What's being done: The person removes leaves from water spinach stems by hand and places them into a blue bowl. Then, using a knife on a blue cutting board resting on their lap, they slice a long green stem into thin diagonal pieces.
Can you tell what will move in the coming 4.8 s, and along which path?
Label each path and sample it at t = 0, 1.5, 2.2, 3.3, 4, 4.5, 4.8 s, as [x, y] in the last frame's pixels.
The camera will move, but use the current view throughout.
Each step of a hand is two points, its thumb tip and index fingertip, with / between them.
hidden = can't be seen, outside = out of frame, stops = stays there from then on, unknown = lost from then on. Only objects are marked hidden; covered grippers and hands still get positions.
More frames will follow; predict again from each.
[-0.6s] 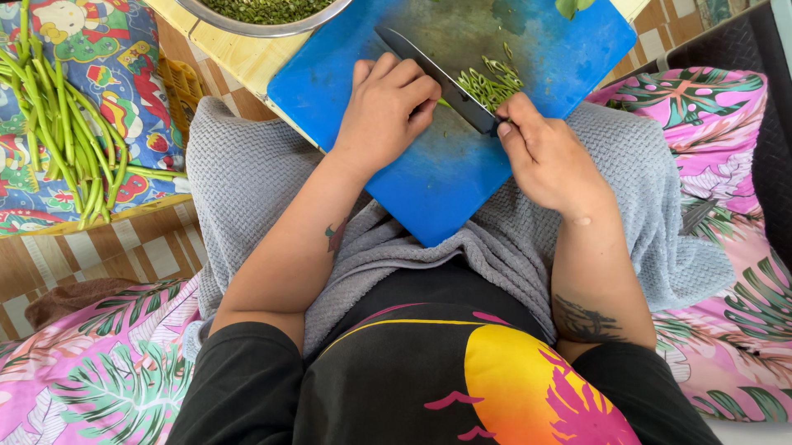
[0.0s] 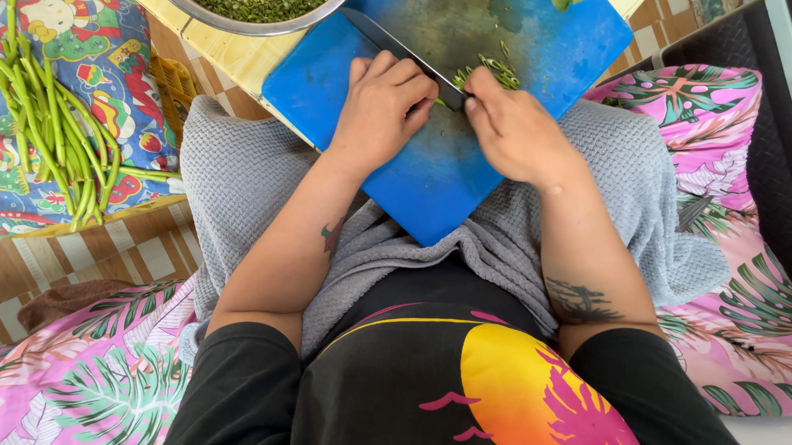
black-handled kitchen knife: [423, 70] [430, 74] [457, 96] [424, 72] [453, 92] [448, 92] [425, 73]
right hand: [468, 103]/[472, 93] [476, 108]/[478, 98] [507, 125]/[505, 116] [469, 106]/[474, 95] [504, 125]/[503, 114] [499, 122]/[498, 112] [473, 107]/[479, 99]

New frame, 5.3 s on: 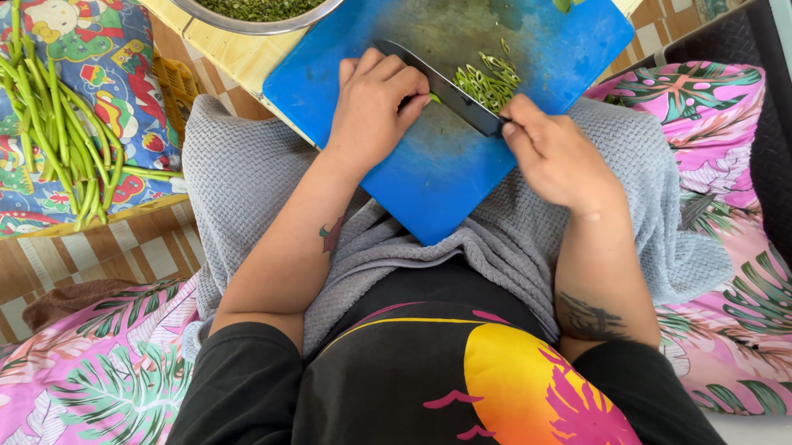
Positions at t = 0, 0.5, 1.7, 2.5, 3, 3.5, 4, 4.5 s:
black-handled kitchen knife: [454, 98] [452, 96] [421, 75] [468, 112] [457, 108] [431, 87] [495, 102] [557, 74]
left hand: [427, 101]/[420, 94] [424, 100]/[422, 93] [421, 103]/[421, 95] [423, 106]/[423, 98] [419, 108]/[421, 98] [420, 108]/[420, 100] [422, 103]/[423, 96] [424, 115]/[441, 83]
right hand: [506, 127]/[506, 120] [503, 127]/[501, 117] [470, 108]/[471, 104] [516, 148]/[514, 144] [506, 135]/[508, 139] [474, 123]/[481, 117] [544, 153]/[531, 150] [590, 121]/[560, 113]

